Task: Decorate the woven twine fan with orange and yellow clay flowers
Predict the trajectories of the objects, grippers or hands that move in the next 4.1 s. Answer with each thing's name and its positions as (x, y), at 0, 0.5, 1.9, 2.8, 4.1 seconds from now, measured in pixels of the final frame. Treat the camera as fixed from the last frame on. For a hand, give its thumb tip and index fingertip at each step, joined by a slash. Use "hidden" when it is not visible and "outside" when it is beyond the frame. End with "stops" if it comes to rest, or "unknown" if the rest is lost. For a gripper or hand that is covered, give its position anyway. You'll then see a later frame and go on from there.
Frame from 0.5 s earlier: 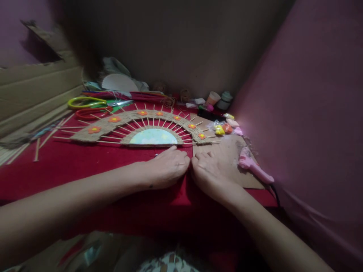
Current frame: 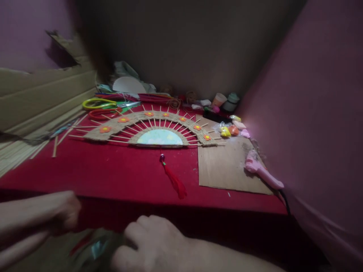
red tassel with bead: (173, 178) (173, 178) (163, 162) (157, 157) hidden
right hand: outside/(126, 261) (152, 213)/(149, 200) (170, 147)/(168, 151) (118, 192)/(134, 190) (167, 156)/(171, 163)

